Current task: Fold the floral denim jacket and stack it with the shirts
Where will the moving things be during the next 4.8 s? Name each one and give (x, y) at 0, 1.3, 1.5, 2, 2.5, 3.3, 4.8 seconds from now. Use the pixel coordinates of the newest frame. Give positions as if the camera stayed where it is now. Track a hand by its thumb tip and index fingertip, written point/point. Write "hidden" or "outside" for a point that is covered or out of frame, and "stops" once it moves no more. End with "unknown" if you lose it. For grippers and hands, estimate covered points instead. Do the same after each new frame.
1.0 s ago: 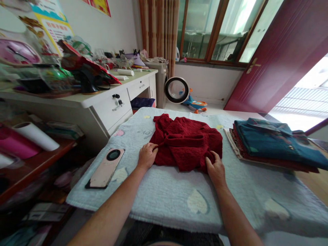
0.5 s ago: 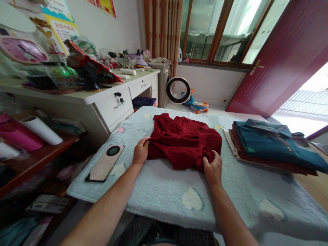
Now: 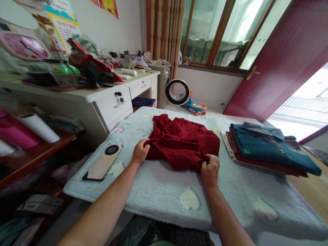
dark red collared shirt: (183, 142) (182, 143) (182, 143) (183, 143) (183, 144) (181, 143) (175, 158)
left hand: (149, 145)/(151, 141) (150, 141)/(152, 142) (150, 142)/(153, 142) (151, 143)/(154, 143) (152, 145)/(155, 144) (144, 139)/(147, 138) (149, 142)/(153, 139)
right hand: (206, 162)/(204, 157) (205, 160)/(204, 157) (205, 160)/(204, 158) (205, 161)/(204, 158) (204, 162)/(204, 158) (210, 158)/(211, 153) unknown

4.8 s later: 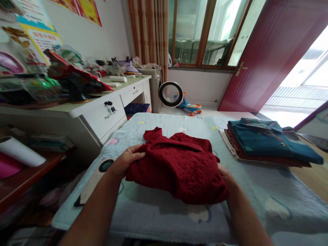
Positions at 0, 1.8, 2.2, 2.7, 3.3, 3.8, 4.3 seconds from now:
dark red collared shirt: (177, 167) (186, 139) (183, 154) (180, 154) (178, 159) stops
left hand: (146, 154)/(151, 148) (150, 131)/(151, 124) (157, 141)/(158, 131) (166, 158)/(163, 158) (163, 133)/(164, 130) (158, 130)/(156, 129) (159, 130)/(157, 127)

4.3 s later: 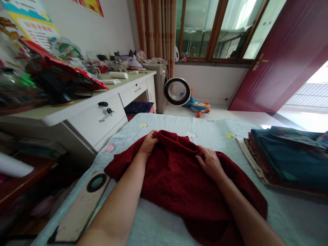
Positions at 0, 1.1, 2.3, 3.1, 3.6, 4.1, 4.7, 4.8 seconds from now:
dark red collared shirt: (182, 180) (182, 181) (183, 180) (179, 178) (186, 172) (183, 155) (182, 150) (181, 150)
left hand: (162, 139)/(159, 135) (163, 137)/(167, 136) (166, 138)/(166, 135) (159, 138)/(160, 138) (159, 133)/(162, 134) (165, 119)/(166, 116) (175, 129)/(172, 122) (174, 130)/(172, 122)
right hand: (198, 156)/(196, 147) (207, 150)/(205, 148) (205, 146)/(206, 147) (200, 142)/(202, 144) (207, 134)/(202, 133) (202, 119)/(198, 119) (192, 128)/(193, 125) (192, 128)/(193, 124)

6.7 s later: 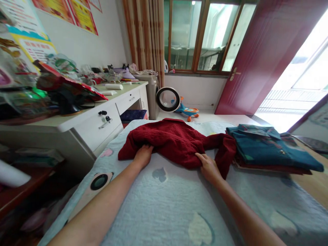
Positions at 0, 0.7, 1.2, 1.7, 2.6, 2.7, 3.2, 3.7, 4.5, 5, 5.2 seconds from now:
dark red collared shirt: (174, 141) (173, 145) (171, 145) (171, 140) (165, 139) (165, 140) (167, 139) (167, 140) (173, 141) (173, 142) (173, 144)
left hand: (149, 151)/(155, 145) (143, 149)/(145, 148) (138, 150)/(142, 151) (159, 152)/(158, 149) (135, 163)/(139, 155) (141, 164)/(142, 155) (137, 165)/(136, 145) (125, 135)/(127, 132) (155, 154)/(157, 153) (155, 155)/(157, 153) (153, 150)/(154, 151)
right hand: (203, 165)/(195, 153) (199, 163)/(195, 155) (194, 156)/(190, 155) (190, 153)/(185, 153) (180, 150)/(178, 150) (180, 149)/(178, 149) (192, 154)/(193, 144) (194, 134)/(194, 139) (185, 164)/(177, 158) (177, 168)/(172, 165) (175, 175)/(171, 173)

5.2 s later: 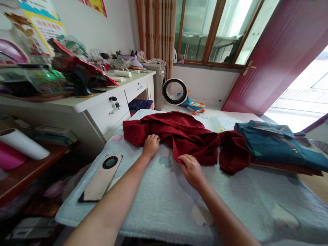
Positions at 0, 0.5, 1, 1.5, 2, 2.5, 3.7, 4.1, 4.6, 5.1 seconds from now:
dark red collared shirt: (180, 135) (172, 138) (173, 148) (176, 152) (179, 155) (179, 154) (175, 156) (176, 156) (176, 157) (173, 158)
left hand: (160, 139)/(160, 140) (173, 178)/(171, 179) (178, 206)/(173, 205) (170, 201)/(174, 204) (173, 198)/(176, 196) (145, 158)/(147, 151) (114, 169)/(126, 164) (128, 162)/(129, 155) (112, 173)/(126, 161) (159, 203)/(166, 194)
right hand: (181, 163)/(177, 161) (193, 157)/(190, 156) (179, 193)/(175, 195) (212, 156)/(217, 147) (241, 186)/(228, 177) (199, 180)/(197, 168) (227, 194)/(215, 175) (242, 201)/(233, 187) (250, 213)/(232, 193) (196, 214)/(188, 202)

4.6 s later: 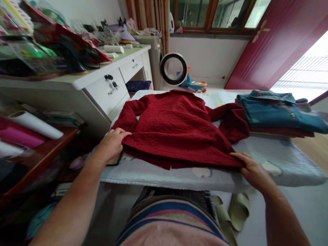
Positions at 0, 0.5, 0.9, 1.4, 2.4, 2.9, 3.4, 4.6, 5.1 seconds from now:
dark red collared shirt: (177, 128) (175, 129) (176, 129) (176, 130) (178, 132) (176, 131) (175, 135) stops
left hand: (121, 144)/(132, 135) (165, 164)/(170, 158) (164, 152)/(168, 153) (162, 170)/(169, 159) (146, 154)/(153, 142) (132, 148)/(139, 140) (128, 127)/(123, 115) (127, 116)/(129, 119) (131, 102)/(131, 108)
right hand: (242, 167)/(228, 155) (195, 169)/(189, 161) (188, 156)/(182, 156) (181, 167)/(177, 164) (178, 174)/(173, 173) (187, 163)/(181, 163) (189, 158)/(186, 160) (194, 143)/(192, 138) (195, 143)/(191, 138)

